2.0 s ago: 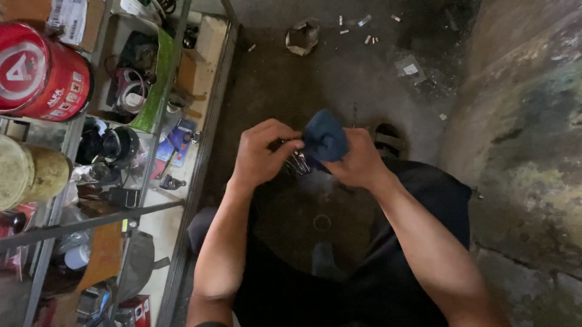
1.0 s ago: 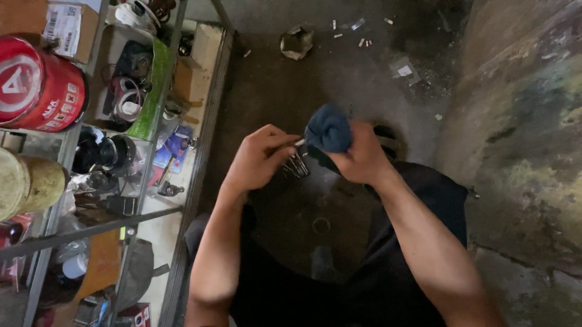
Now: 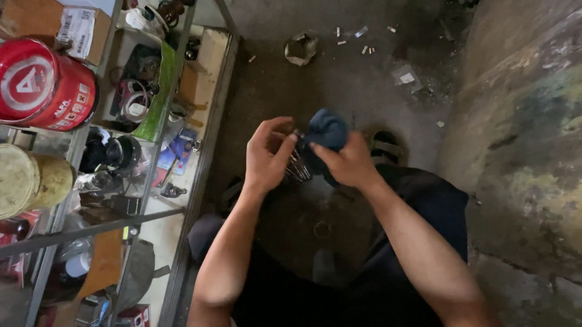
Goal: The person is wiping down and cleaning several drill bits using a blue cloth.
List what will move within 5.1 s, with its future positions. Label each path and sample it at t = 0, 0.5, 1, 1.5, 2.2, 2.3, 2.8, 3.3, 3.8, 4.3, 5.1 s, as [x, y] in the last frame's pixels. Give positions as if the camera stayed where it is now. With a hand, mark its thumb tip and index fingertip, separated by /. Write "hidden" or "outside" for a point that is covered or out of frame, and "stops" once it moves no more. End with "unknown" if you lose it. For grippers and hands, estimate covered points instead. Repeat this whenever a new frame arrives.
blue cloth: [326, 134] [317, 150] [319, 149] [322, 148] [320, 159] [316, 159] [361, 115] [331, 144] [322, 142] [316, 144] [320, 161]
short steel drill bit: [296, 135] [292, 137] hidden hidden hidden hidden [295, 146] [303, 156] [302, 139] [300, 147] [296, 161]
left hand: [293, 136]/[291, 121] [282, 132]/[283, 122] [294, 138]/[295, 128] [298, 145]/[295, 136] [302, 175]/[293, 174] [298, 171]/[291, 175] [274, 149]/[273, 170] [284, 150]/[282, 173] [291, 144]/[295, 164] [296, 146]/[295, 145] [290, 153]/[294, 156]
right hand: [315, 146]/[315, 138] [311, 141]/[303, 138] [312, 145]/[305, 131] [313, 149]/[308, 150] [313, 177]/[323, 173] [311, 179]/[316, 166] [343, 124]/[349, 118] [327, 144]/[319, 135] [315, 145]/[304, 129] [306, 161]/[307, 156] [313, 161]/[307, 168]

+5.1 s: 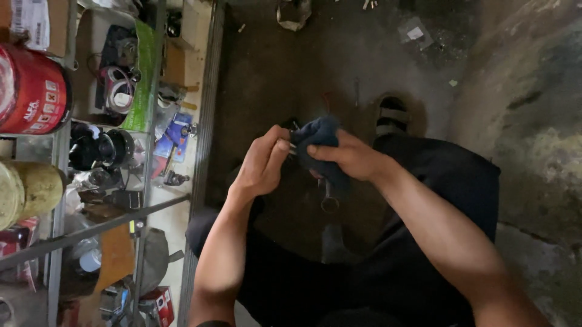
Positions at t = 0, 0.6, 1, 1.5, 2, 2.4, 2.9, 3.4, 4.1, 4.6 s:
blue cloth: [318, 145] [312, 139] [317, 137] [321, 131] [319, 135] [317, 135] [336, 110] [362, 105] [378, 85] [420, 82]
short steel drill bit: [292, 148] [288, 139] [286, 133] [268, 119] [285, 129] [278, 120] [318, 117] [315, 104] [310, 87] [303, 100]
left hand: [284, 140]/[290, 142] [285, 130]/[280, 143] [293, 141]/[294, 128] [242, 109]/[250, 121] [263, 116]/[272, 127] [281, 123]/[289, 120] [319, 135]/[313, 130] [330, 122]/[328, 149] [298, 100]/[311, 119] [304, 109]/[312, 104]
right hand: [310, 147]/[305, 154] [303, 160]/[304, 152] [306, 155]/[303, 151] [323, 145]/[331, 134] [320, 146]/[313, 132] [313, 138]/[320, 134] [325, 120]/[320, 113] [360, 100]/[342, 99] [347, 93]/[362, 77] [458, 53]/[459, 50]

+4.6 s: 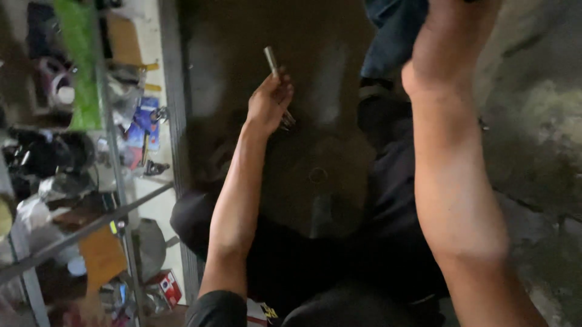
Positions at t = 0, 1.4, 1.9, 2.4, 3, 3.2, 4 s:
blue cloth: [393, 32] [424, 57] [450, 59] [394, 34] [306, 19] [309, 17] [348, 13]
short steel drill bit: [273, 65] [315, 88] [300, 80] stops
left hand: [274, 77]/[283, 69] [324, 109]/[322, 106] [367, 134]/[348, 115] [361, 128]/[335, 110] [302, 42]/[263, 6] [305, 34]/[286, 1] [348, 97]/[329, 48]
right hand: outside [449, 29]/[437, 28] [483, 34]/[472, 32] [389, 40]/[392, 42] [338, 55]/[316, 14] [328, 11]/outside [439, 49]/[444, 35]

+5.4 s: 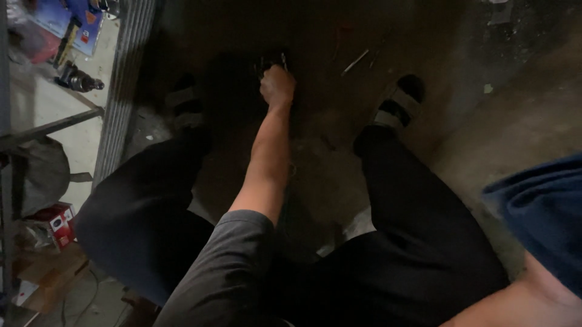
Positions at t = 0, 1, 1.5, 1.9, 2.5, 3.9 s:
blue cloth: hidden [546, 201] outside [425, 154] [357, 142] [383, 113]
long silver twist drill bit: hidden hidden [310, 26] [370, 24] [300, 65] [266, 65]
left hand: [285, 74]/[280, 78] [285, 70]/[275, 72] [300, 13]/[305, 15] [350, 25]/outside [337, 106]/[346, 87] [293, 81]/[302, 71]

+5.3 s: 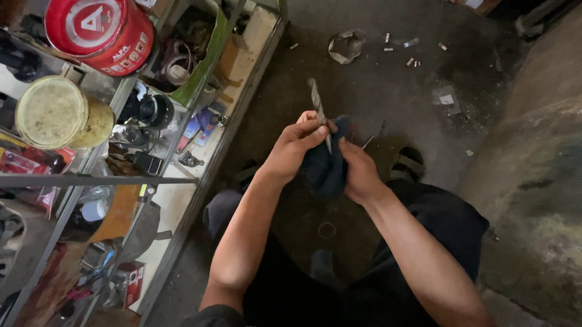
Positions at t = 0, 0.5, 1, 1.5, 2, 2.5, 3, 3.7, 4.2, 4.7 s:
blue cloth: [325, 163] [345, 141] [347, 140] [354, 137] [354, 142] [361, 139] [371, 139] [380, 133] [357, 132] [397, 127]
long silver twist drill bit: [320, 113] [362, 99] [363, 112] [374, 116] [376, 121] [376, 131] [375, 142] [370, 149] [359, 149] [349, 150]
left hand: [325, 130]/[334, 131] [337, 143]/[330, 132] [335, 147]/[330, 139] [344, 153]/[340, 148] [355, 156]/[350, 156] [351, 161]/[352, 176] [353, 166]/[351, 184] [350, 165]/[346, 184] [344, 153]/[348, 170] [335, 153]/[338, 174]
right hand: [344, 139]/[323, 142] [358, 131]/[340, 124] [354, 138]/[342, 131] [364, 137]/[352, 134] [374, 142]/[365, 144] [384, 138]/[366, 139] [402, 128]/[389, 128] [411, 120]/[396, 120] [375, 135]/[367, 135] [426, 123]/[410, 114]

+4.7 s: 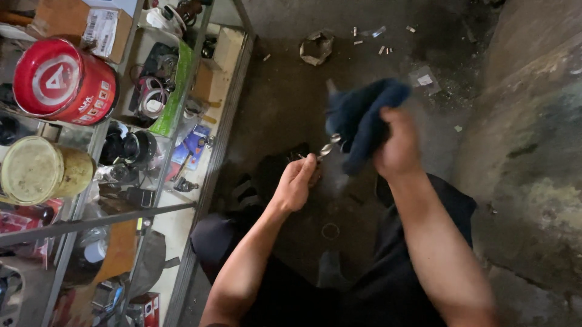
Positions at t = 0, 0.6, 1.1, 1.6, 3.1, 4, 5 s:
blue cloth: [364, 120] [347, 124] [350, 128] [352, 122] [384, 113] [331, 139] [350, 129]
long silver twist drill bit: [326, 150] [324, 150] [331, 160] [337, 158] [312, 138] [324, 165] [344, 147]
left hand: [312, 156]/[320, 176] [308, 158]/[310, 177] [323, 162]/[329, 181] [325, 164]/[319, 190] [301, 154]/[303, 171] [316, 167]/[307, 193] [333, 169]/[339, 186]
right hand: [390, 111]/[374, 105] [367, 109]/[350, 111] [370, 111]/[355, 126] [379, 109]/[361, 113] [396, 96]/[386, 100] [342, 137]/[338, 135] [372, 114]/[357, 109]

